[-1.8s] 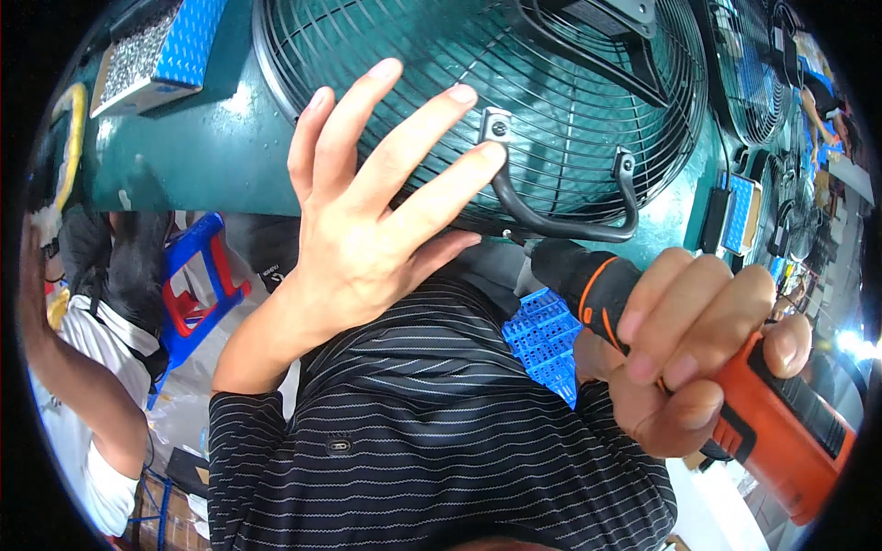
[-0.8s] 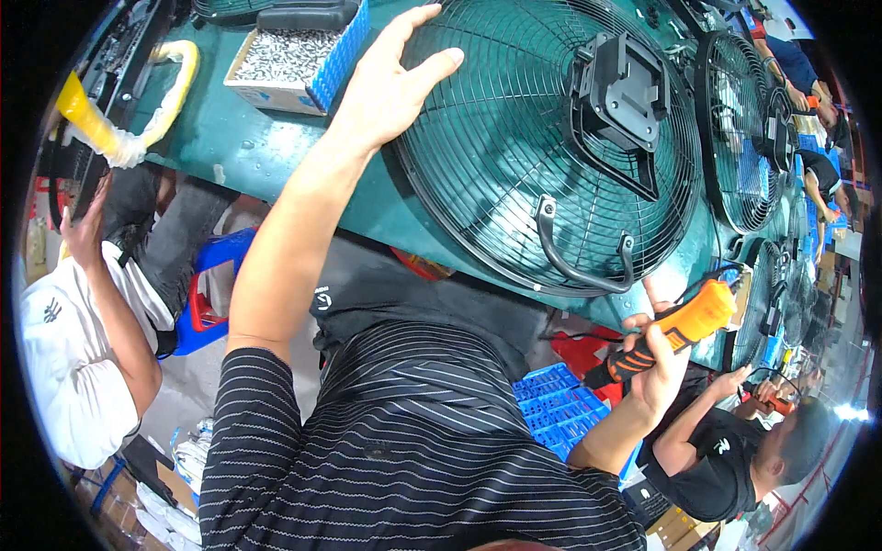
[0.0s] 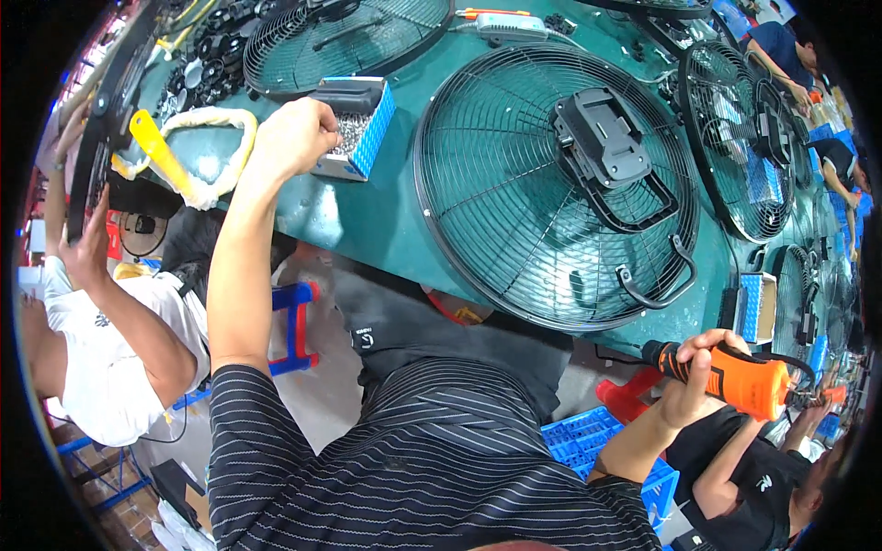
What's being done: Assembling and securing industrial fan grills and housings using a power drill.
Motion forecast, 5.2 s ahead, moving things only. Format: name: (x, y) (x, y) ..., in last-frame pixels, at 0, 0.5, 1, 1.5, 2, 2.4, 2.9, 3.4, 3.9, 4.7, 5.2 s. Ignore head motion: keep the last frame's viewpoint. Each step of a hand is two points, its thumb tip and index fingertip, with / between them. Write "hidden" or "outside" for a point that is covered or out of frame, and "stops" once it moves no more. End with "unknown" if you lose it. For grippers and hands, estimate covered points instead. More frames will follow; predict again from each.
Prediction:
orange and black power drill: (714, 373) (721, 394) (669, 389) (659, 386) (642, 352) (628, 307) (588, 284) (602, 291) (583, 316) (748, 295) (710, 283)
black fan grill with rim and handle: (558, 186) (558, 186) (558, 186) (558, 186) (546, 215) (542, 213) (537, 219) (538, 220) (530, 221) (572, 199) (631, 169)
small silver screw: hidden (430, 213) (529, 351) (531, 339) (535, 299) hidden hidden hidden hidden hidden hidden
left hand: (336, 138)/(329, 133) (419, 225)/(415, 214) (507, 364)/(517, 341) (512, 358)/(528, 324) (519, 320)/(534, 261) (501, 317)/(538, 256) (511, 313)/(546, 259) (516, 314)/(549, 263) (518, 313)/(551, 264) (645, 340)/(676, 306) (777, 167)/(777, 134)
right hand: (702, 351)/(732, 331) (750, 404)/(771, 345) (739, 417)/(749, 362) (689, 432)/(718, 371) (670, 394)/(697, 328) (668, 341)/(677, 253) (637, 318)/(622, 220) (647, 283)/(638, 208) (582, 378)/(591, 294) (727, 294)/(740, 306) (694, 278)/(717, 295)

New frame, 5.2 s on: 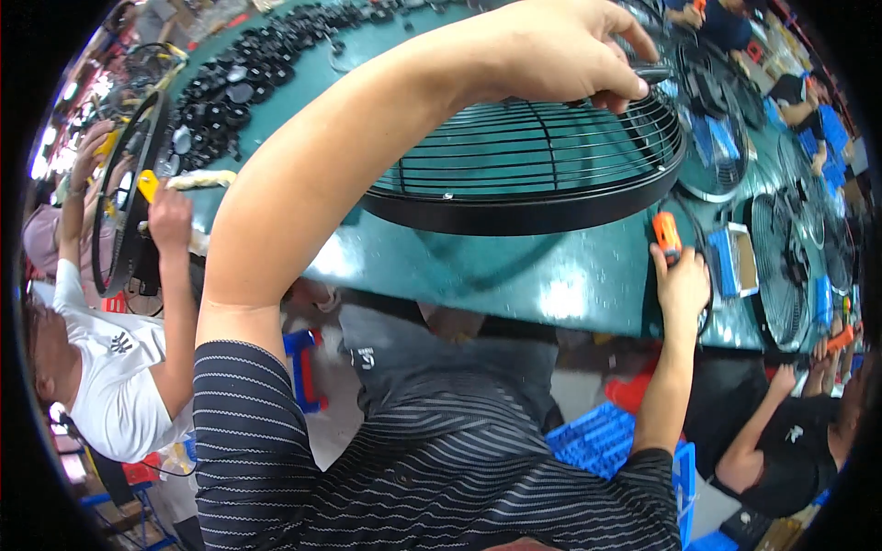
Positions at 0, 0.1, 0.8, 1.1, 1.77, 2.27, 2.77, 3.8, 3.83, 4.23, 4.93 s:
black fan grill with rim and handle: (517, 152) (514, 119) (465, 19) outside (262, 44) (260, 79) (255, 81) (244, 88) stops
black fan rim ring: hidden hidden hidden hidden hidden hidden (534, 519) outside outside (829, 445) (417, 191)
left hand: (638, 96)/(647, 72) (620, 40)/(620, 31) outside outside (241, 24)/(224, 29) (241, 90)/(236, 80) (402, 126)/(422, 88) (490, 366)/(514, 343) (489, 367)/(512, 344) (443, 373)/(459, 350) (353, 288)/(343, 267)
right hand: (655, 249)/(685, 259) (655, 246)/(684, 257) (551, 296)/(579, 262) (551, 294)/(576, 271) (553, 298)/(572, 280) (648, 365)/(670, 346) (600, 536)/(593, 549) outside outside (694, 410)/(710, 394) (409, 320)/(421, 291)

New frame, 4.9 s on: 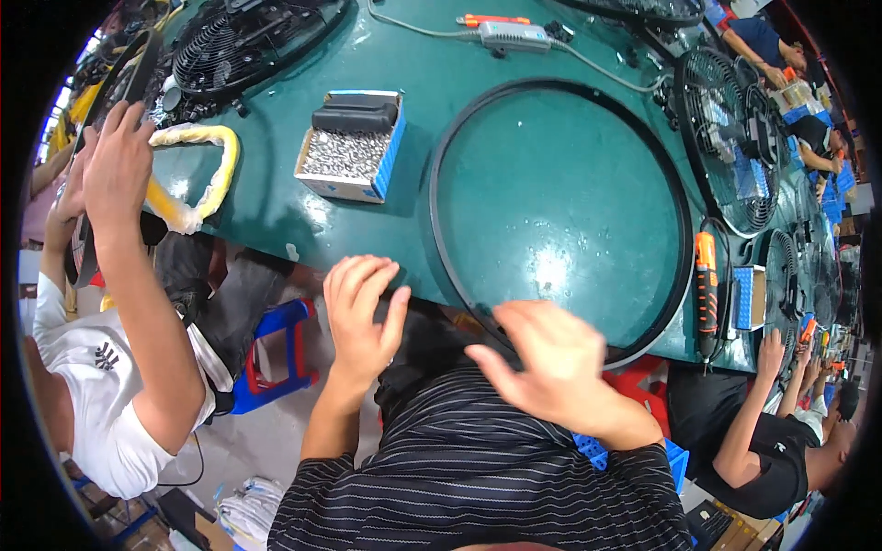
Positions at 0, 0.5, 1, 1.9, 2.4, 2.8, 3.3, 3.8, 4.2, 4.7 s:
black fan rim ring: (561, 223) (583, 243) (612, 238) (613, 222) (697, 177) (638, 196) (606, 164) (593, 148) (636, 178) (759, 182)
left hand: (402, 293)/(394, 269) (414, 223)/(405, 193) (408, 220)/(402, 192) (436, 256)/(412, 199) (436, 173)/(421, 125) (457, 16)/(482, 2) (486, 216)/(453, 90) (476, 354)/(398, 117) (359, 162)/(379, 101) (601, 390)/(602, 194)
right hand: (486, 346)/(506, 316) (699, 285)/(691, 279) (688, 292)/(689, 282) (682, 295)/(694, 289) (725, 347)/(764, 344) (754, 290)/(739, 282) (713, 289)/(688, 279) (666, 317)/(653, 284) (691, 359)/(702, 312) (684, 396)/(743, 337)

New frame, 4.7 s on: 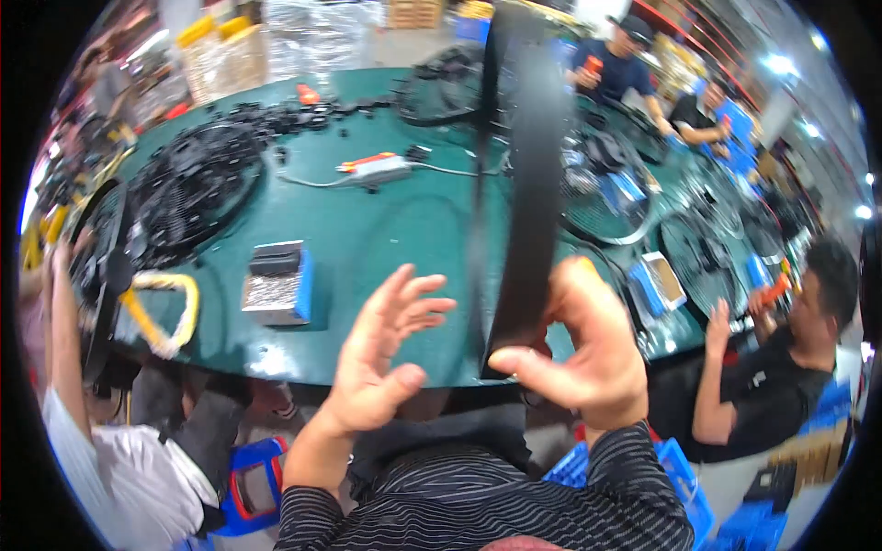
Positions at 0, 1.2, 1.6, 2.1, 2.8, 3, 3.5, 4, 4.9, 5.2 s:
black fan rim ring: (521, 193) (437, 286) (443, 297) stops
black wire fan grill with motor mount: hidden hidden hidden (723, 167) (723, 167) (723, 167) (723, 167) (708, 188) (515, 364) (392, 312)
left hand: (421, 368)/(401, 262) (353, 338)/(323, 295) (352, 353)/(319, 301) (353, 349)/(336, 303) (350, 314)/(335, 286) (354, 315)/(339, 287) (343, 313)/(332, 287) (345, 315)/(333, 287) (371, 499)/(414, 394) (366, 484)/(351, 355)
right hand: (503, 357)/(521, 295) (552, 289)/(569, 267) (573, 303)/(581, 280) (558, 310)/(566, 289) (593, 293)/(599, 284) (668, 268)/(674, 262) (692, 257)/(735, 232) (701, 228)/(736, 248) (515, 158)/(529, 23) (492, 370)/(530, 187)

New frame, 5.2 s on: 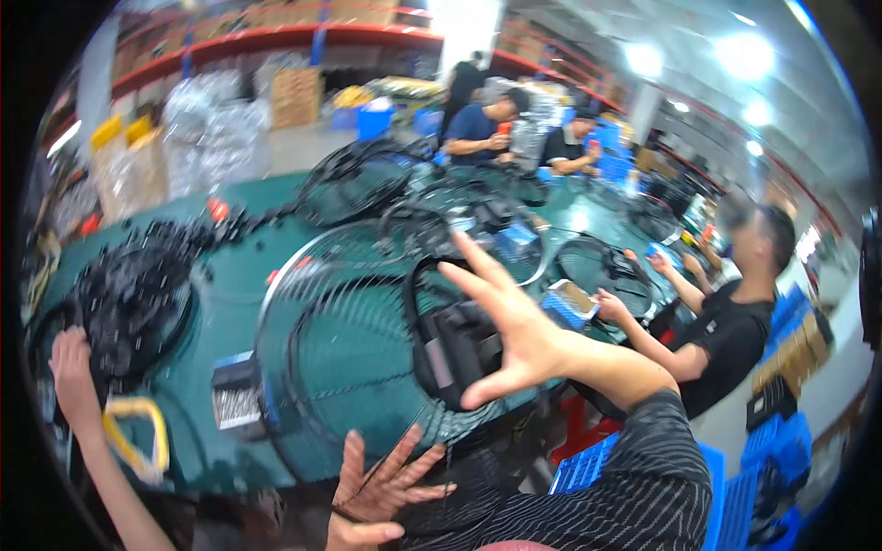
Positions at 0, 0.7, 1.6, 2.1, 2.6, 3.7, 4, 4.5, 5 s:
black wire fan grill with motor mount: (407, 358) (332, 371) (297, 345) (307, 345) (323, 353) (394, 362) stops
left hand: (407, 529)/(355, 424) (329, 444)/(292, 420) (323, 435)/(304, 410) (323, 437)/(304, 409) (324, 434)/(303, 411) (282, 395)/(273, 373) (280, 399)/(269, 383) (292, 406)/(269, 379) (300, 411)/(274, 388)
right hand: (466, 400)/(453, 262) (418, 358)/(384, 302) (410, 360)/(374, 310) (413, 362)/(376, 316) (424, 324)/(415, 271) (477, 351)/(484, 337) (477, 352)/(483, 338) (476, 371)/(490, 347) (485, 350)/(486, 334)

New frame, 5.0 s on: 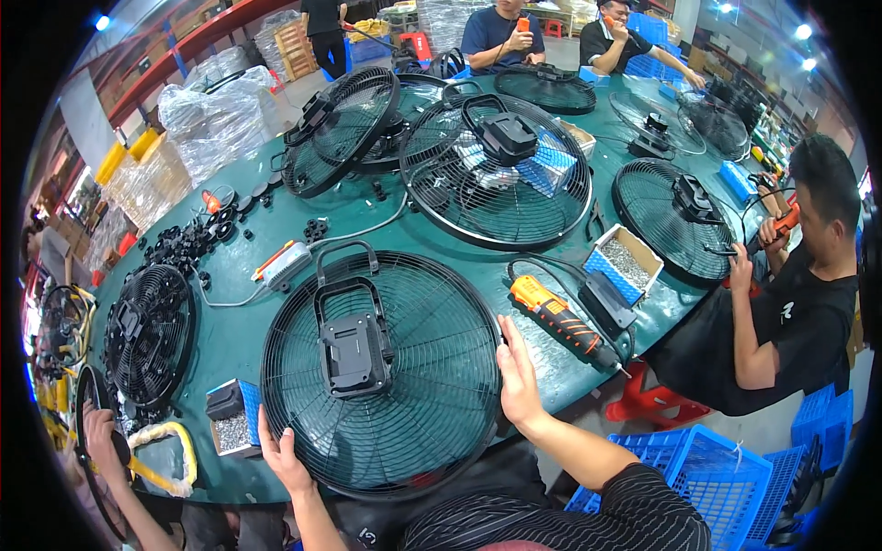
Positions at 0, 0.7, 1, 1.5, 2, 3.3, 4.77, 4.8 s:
orange and black power drill: hidden (557, 318) (557, 318) (557, 318) (551, 299) (598, 458) (566, 296) (560, 294)
black fan rim ring: (382, 372) (395, 376) (392, 378) (392, 378) (375, 382) (375, 382) (394, 386) (394, 387)
black wire fan grill with motor mount: (379, 369) (393, 374) (392, 375) (391, 376) (372, 379) (372, 379) (393, 389) (393, 390)
left hand: (286, 432)/(264, 407) (271, 447)/(257, 424) (263, 453)/(250, 428) (262, 454)/(250, 430) (234, 449)/(222, 441) (357, 471)/(356, 469) (491, 334)/(506, 328) (485, 336)/(503, 331)
right hand: (494, 351)/(503, 319) (504, 412)/(523, 329) (504, 425)/(518, 337) (502, 429)/(518, 336) (559, 327)/(563, 288) (652, 473)/(651, 382) (593, 289)/(568, 281) (582, 288)/(558, 282)

